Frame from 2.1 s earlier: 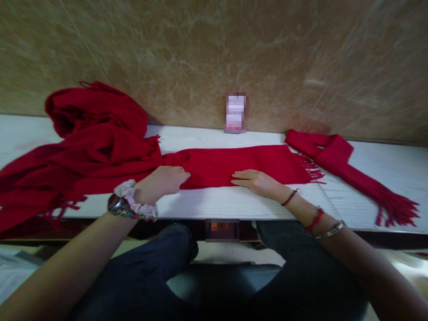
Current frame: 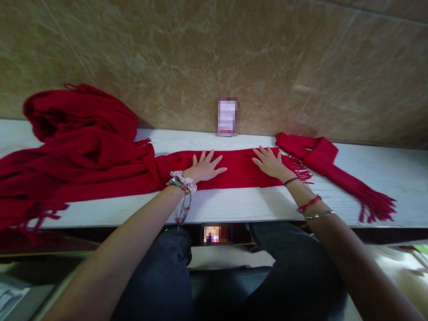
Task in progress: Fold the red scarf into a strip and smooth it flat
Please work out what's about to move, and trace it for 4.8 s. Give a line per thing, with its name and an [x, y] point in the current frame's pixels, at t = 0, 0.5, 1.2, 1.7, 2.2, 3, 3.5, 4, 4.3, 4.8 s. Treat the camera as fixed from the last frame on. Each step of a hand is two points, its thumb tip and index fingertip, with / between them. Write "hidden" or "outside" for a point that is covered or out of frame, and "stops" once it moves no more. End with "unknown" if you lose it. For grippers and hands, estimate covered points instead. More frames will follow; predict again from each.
right hand: [252, 161]/[252, 152] [256, 164]/[259, 155] [266, 158]/[267, 150] [268, 165]/[265, 157] [243, 168]/[242, 158] [217, 172]/[215, 161] [225, 165]/[226, 153] [260, 159]/[258, 152] [248, 157]/[249, 147] [250, 164]/[247, 156]

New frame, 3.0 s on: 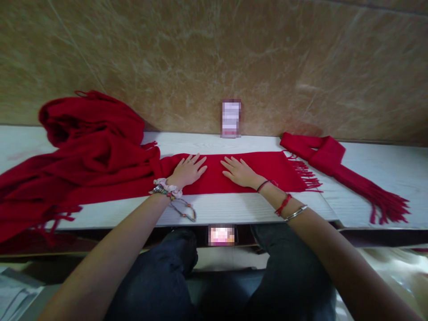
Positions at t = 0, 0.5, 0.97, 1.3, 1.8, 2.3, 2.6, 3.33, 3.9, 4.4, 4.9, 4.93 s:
left hand: [205, 167]/[205, 158] [213, 170]/[213, 160] unknown
right hand: [223, 173]/[221, 162] [230, 166]/[231, 155] [265, 160]/[263, 153] [253, 158]/[253, 148] [255, 165]/[252, 157] [241, 170]/[238, 159] [264, 166]/[261, 158] [264, 166]/[262, 158] [268, 163]/[266, 155] [241, 164]/[239, 156] [252, 161]/[251, 151] [247, 164]/[245, 153]

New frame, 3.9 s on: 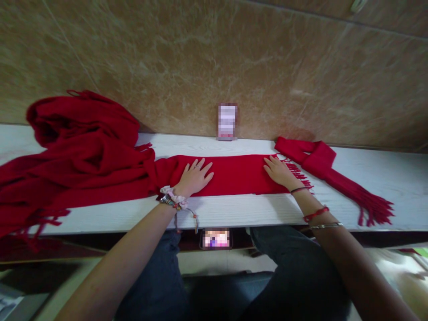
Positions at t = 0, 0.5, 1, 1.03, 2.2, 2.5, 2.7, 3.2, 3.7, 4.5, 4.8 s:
right hand: [263, 167]/[261, 159] [237, 167]/[235, 159] [247, 164]/[246, 154] [243, 167]/[241, 156] [255, 169]/[251, 162] [254, 165]/[252, 156] [240, 171]/[237, 162] [246, 165]/[244, 156] [249, 162]/[247, 155] [252, 173]/[247, 165] [264, 168]/[262, 159]

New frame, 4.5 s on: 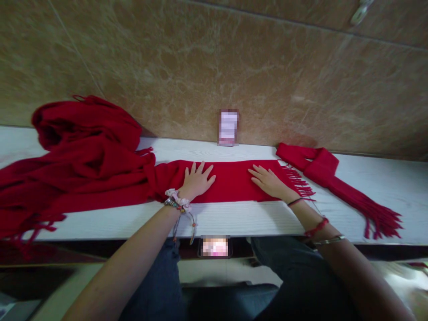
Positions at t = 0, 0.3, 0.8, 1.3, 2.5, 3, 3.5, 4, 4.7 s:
red fringed scarf: [198, 181] [198, 181] [197, 185] [195, 182] [193, 181] [200, 169] [230, 179] [231, 183] [215, 178]
right hand: [253, 179]/[248, 171] [265, 174]/[263, 166] [214, 205]/[208, 195] [210, 199]/[202, 196] [199, 194]/[200, 197] [237, 175]/[234, 178] [302, 184]/[296, 185] [299, 193]/[293, 195] [285, 184]/[277, 176]

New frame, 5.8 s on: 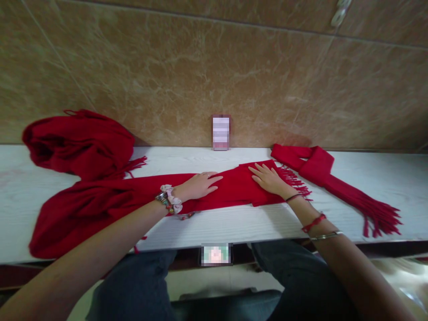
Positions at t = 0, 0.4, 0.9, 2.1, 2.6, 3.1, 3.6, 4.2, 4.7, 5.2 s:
left hand: [218, 186]/[223, 178] [212, 179]/[216, 178] [216, 196]/[219, 188] [194, 199]/[213, 195] [196, 198]/[209, 193] [196, 198]/[206, 199] [196, 201]/[207, 199] [201, 202]/[209, 201] [198, 207]/[209, 205] [200, 206]/[215, 203]
right hand: [253, 177]/[248, 168] [252, 178]/[245, 168] [252, 178]/[247, 168] [243, 204]/[234, 197] [245, 200]/[233, 196] [241, 199]/[240, 202] [222, 167]/[218, 169] [229, 175]/[224, 177] [225, 164]/[223, 166] [224, 172]/[221, 172]

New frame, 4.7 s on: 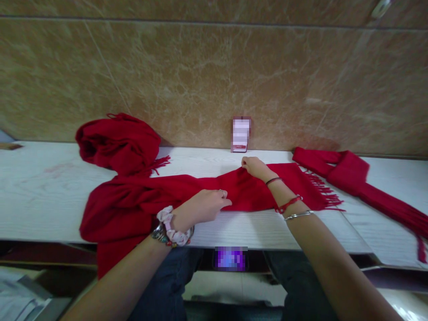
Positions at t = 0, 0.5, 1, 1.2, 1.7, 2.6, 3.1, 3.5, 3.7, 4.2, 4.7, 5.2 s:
red fringed scarf: [214, 188] [215, 188] [216, 195] [215, 192] [219, 194] [216, 191] [209, 193] [205, 194] [200, 193] [198, 196] stops
left hand: [219, 206]/[229, 206] [220, 206]/[235, 204] [226, 183]/[230, 181] [221, 168]/[225, 169] [226, 180]/[229, 177] [220, 174]/[220, 175] [219, 178]/[217, 179] [215, 181]/[210, 182] [207, 175]/[200, 178] [194, 182]/[195, 186] [187, 181]/[190, 183] [188, 186]/[186, 182]
right hand: [245, 166]/[242, 167] [243, 174]/[240, 174] [245, 171]/[240, 166] [245, 184]/[240, 180] [241, 208]/[234, 199] [241, 208]/[234, 199] [241, 209]/[232, 203] [241, 209]/[233, 202] [239, 207]/[235, 204] [234, 204]/[230, 202] [227, 213]/[222, 210] [221, 213]/[220, 206]

